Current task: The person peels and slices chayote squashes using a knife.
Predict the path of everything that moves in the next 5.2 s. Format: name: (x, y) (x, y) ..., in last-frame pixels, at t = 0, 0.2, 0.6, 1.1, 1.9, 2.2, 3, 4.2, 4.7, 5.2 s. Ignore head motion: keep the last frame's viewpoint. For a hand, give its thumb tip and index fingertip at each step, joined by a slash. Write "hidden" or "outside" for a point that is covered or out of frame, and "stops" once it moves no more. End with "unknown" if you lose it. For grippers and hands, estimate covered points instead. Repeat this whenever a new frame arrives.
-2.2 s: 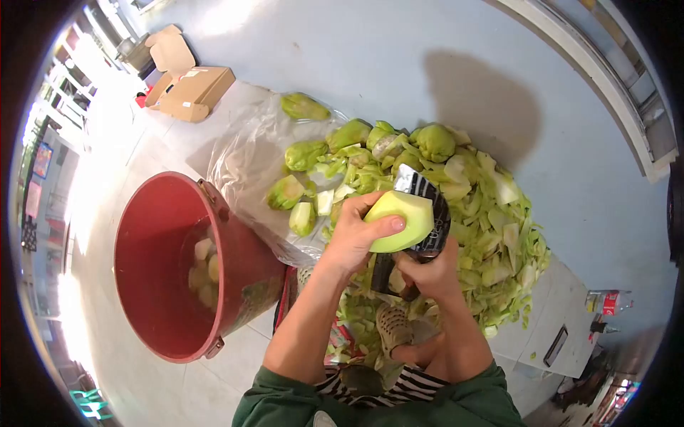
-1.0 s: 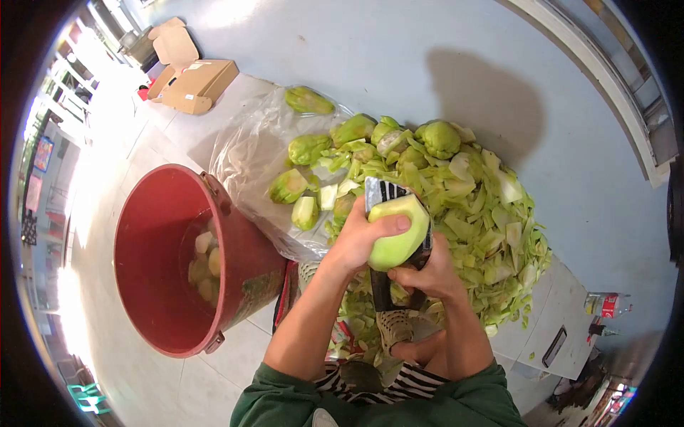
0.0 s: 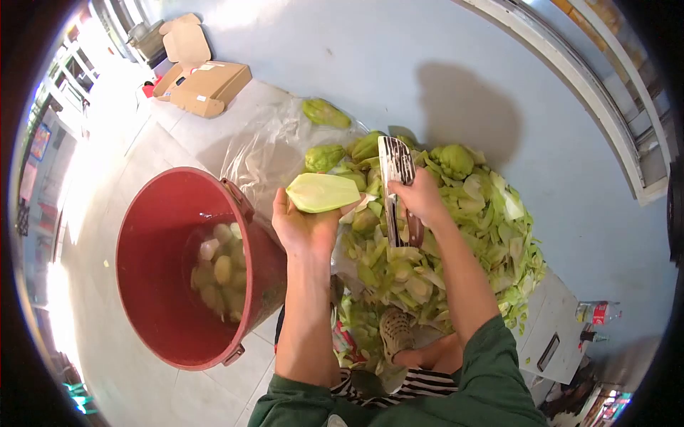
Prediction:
black patterned cleaver: (399, 184) (407, 207) (426, 233) (443, 240) (438, 242) (439, 240) (435, 240) (444, 229) (443, 230) (453, 221)
peeled chayote half: (323, 193) (339, 191) (387, 202) (411, 222) (406, 209) (403, 212) (394, 207) (419, 225) (419, 226) (398, 206)
peeled chayote half: (390, 196) (374, 191) (347, 182) stops
left hand: (285, 191)/(310, 168) (300, 188)/(327, 169) (359, 193)/(385, 174) (400, 190)/(423, 187) (379, 180)/(410, 173) (375, 184)/(404, 178) (372, 182)/(403, 177) (402, 194)/(423, 196) (402, 195)/(425, 195) (379, 182)/(404, 178)
right hand: (392, 184)/(398, 189) (407, 208)/(414, 216) (442, 236)/(436, 248) (458, 242)/(452, 256) (452, 245)/(446, 257) (449, 243)/(442, 255) (448, 244)/(441, 253) (454, 235)/(446, 250) (450, 236)/(443, 249) (453, 235)/(448, 242)

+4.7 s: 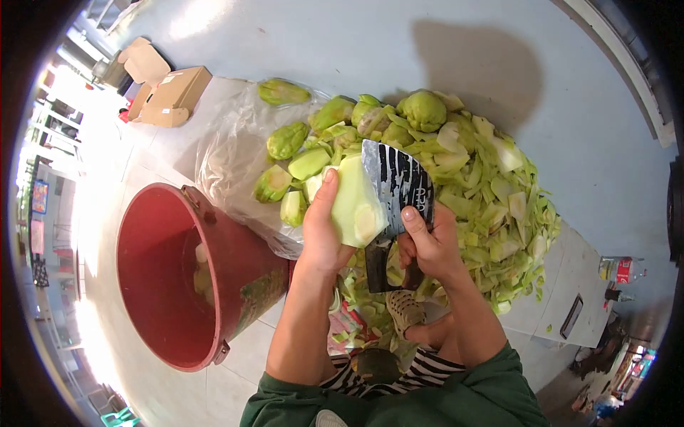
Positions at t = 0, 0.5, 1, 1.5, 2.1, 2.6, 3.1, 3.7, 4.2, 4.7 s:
black patterned cleaver: (397, 201) (409, 188) (344, 256) (341, 263) (343, 251) (343, 241) (345, 228) (347, 228) (359, 213) (379, 211)
peeled chayote half: (357, 202) (328, 182) (298, 191) (298, 194) (320, 197) (328, 195) (341, 193) (346, 190) (348, 195) (309, 183)
left hand: (323, 168)/(363, 162) (293, 159)/(335, 145) (241, 198)/(279, 151) (240, 198)/(284, 156) (264, 202)/(308, 161) (277, 198)/(321, 163) (288, 194)/(335, 162) (299, 186)/(342, 158) (317, 174)/(352, 156) (264, 158)/(310, 141)
right hand: (405, 208)/(403, 224) (409, 207)/(408, 215) (363, 279)/(365, 269) (366, 284)/(368, 275) (369, 274)/(373, 268) (367, 271)/(372, 264) (368, 270)/(374, 263) (369, 261)/(375, 255) (372, 245)/(383, 245) (386, 231)/(393, 232)

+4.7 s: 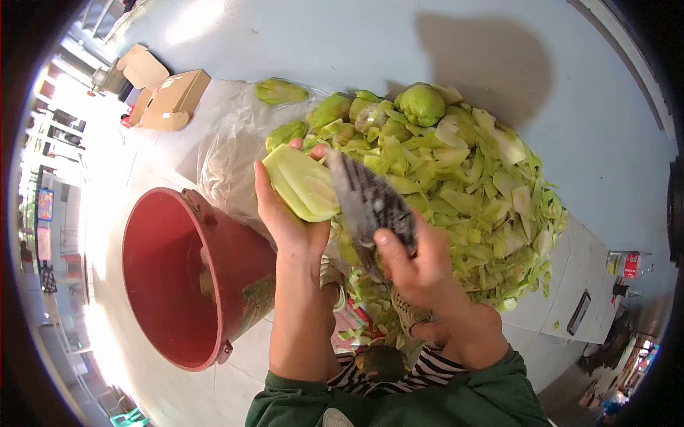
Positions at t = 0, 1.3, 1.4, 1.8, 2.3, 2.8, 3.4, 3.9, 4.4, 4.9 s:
black patterned cleaver: (372, 210) (383, 212) (383, 211) (385, 211) (385, 208) (386, 207) (400, 197) (400, 190) (449, 171) (481, 164)
peeled chayote half: (301, 184) (328, 205) (329, 205) (334, 204) (342, 206) (343, 204) (326, 189) (318, 194) (157, 239) hidden
peeled chayote half: (308, 158) (308, 158) (308, 158) (308, 158) (308, 158) (308, 158) (308, 158) (308, 158) (308, 158) (325, 151)
left hand: (255, 161)/(300, 141) (292, 169)/(337, 156) (292, 167)/(336, 155) (297, 165)/(338, 158) (308, 165)/(346, 158) (310, 165)/(345, 159) (283, 164)/(329, 146) (286, 177)/(318, 164) (152, 249)/(159, 226) (321, 165)/(310, 144)
right hand: (380, 231)/(388, 231) (397, 218)/(401, 230) (398, 217)/(403, 229) (397, 219)/(403, 230) (393, 217)/(397, 230) (390, 216)/(393, 229) (410, 198)/(410, 214) (402, 202)/(405, 208) (454, 174)/(456, 182) (483, 170)/(482, 176)

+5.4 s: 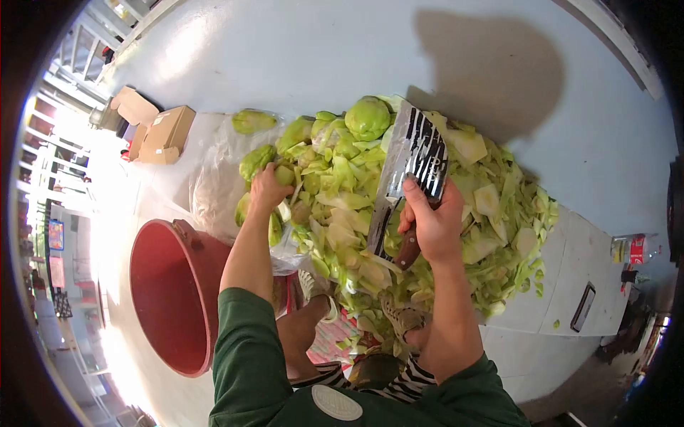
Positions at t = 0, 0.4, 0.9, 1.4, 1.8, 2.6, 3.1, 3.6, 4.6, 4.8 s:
black patterned cleaver: (410, 171) (394, 175) (340, 216) (321, 226) (323, 226) (326, 224) (330, 219) (327, 222) stops
peeled chayote half: (281, 175) (270, 174) (258, 192) (251, 213) (246, 217) (250, 213) (265, 217) (266, 221) (274, 220) (274, 223)
left hand: (290, 191)/(276, 168) (269, 169)/(257, 166) (234, 176)/(266, 162) (224, 193)/(255, 175) (218, 198)/(254, 177) (222, 198)/(256, 174) (231, 202)/(267, 180) (235, 204)/(271, 183) (247, 194)/(281, 186) (253, 193)/(282, 193)
right hand: (410, 181)/(414, 186) (393, 186)/(399, 192) (347, 215)/(358, 231) (332, 226)/(343, 242) (333, 228)/(342, 238) (335, 226)/(342, 238) (334, 225)/(345, 240) (330, 228)/(339, 240) (332, 224)/(341, 240) (332, 227)/(345, 242)

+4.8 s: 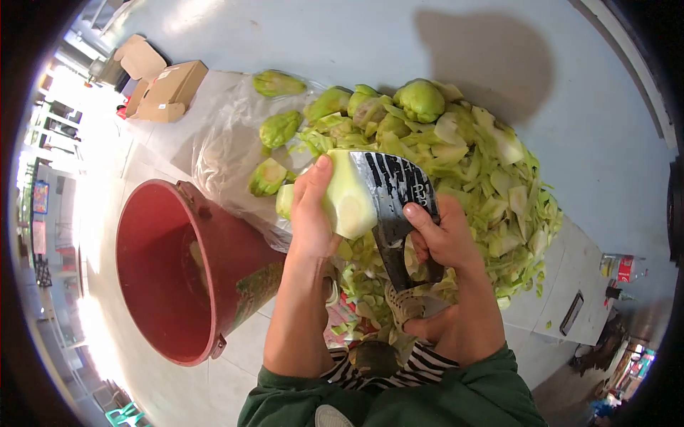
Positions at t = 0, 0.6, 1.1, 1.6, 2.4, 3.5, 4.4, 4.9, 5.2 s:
left hand: (319, 155)/(350, 160) (309, 162)/(343, 152) (306, 169)/(340, 148) (302, 158)/(358, 153) (325, 156)/(365, 159) (321, 160)/(365, 167) (312, 158)/(356, 160) (307, 155)/(351, 162) (317, 154)/(359, 162)
right hand: (405, 205)/(409, 223) (406, 202)/(404, 217) (402, 209)/(403, 210) (403, 209)/(407, 224) (409, 203)/(406, 218) (402, 202)/(403, 223) (403, 202)/(404, 221) (398, 209)/(401, 226) (403, 213)/(410, 233)

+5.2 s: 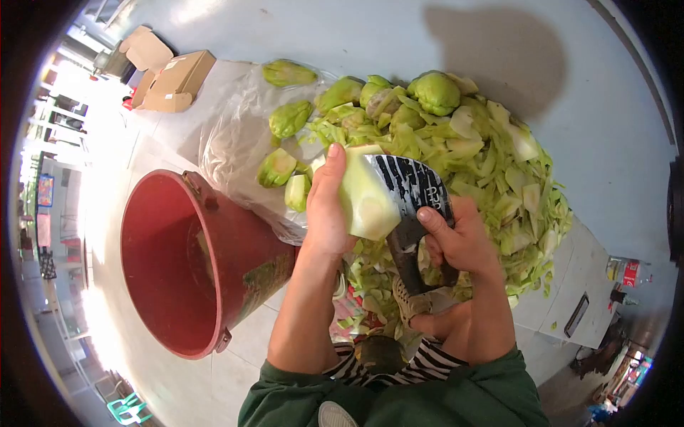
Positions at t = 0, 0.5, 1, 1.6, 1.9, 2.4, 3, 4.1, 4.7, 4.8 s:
black patterned cleaver: (411, 206) (404, 195) (404, 196) (361, 214) (358, 230) (354, 239) (350, 240) (353, 234) (349, 235) (348, 234)
peeled chayote half: (367, 194) (365, 193) (369, 196) (316, 164) (316, 172) (311, 177) (313, 182) (326, 177) stops
left hand: (332, 144)/(374, 154) (321, 145)/(372, 148) (335, 146)/(377, 156) (256, 158)/(287, 130) (254, 169)/(291, 137) (248, 177)/(285, 139) (252, 186)/(297, 145) (264, 171)/(314, 143) (261, 183)/(306, 146) (263, 180)/(308, 146)
right hand: (420, 208)/(425, 229) (412, 200)/(414, 222) (414, 201)/(414, 221) (384, 245)/(388, 238) (378, 255)/(381, 245) (378, 261)/(380, 252) (373, 264)/(377, 255) (376, 270)/(379, 252) (374, 273)/(375, 260) (375, 273)/(375, 260)

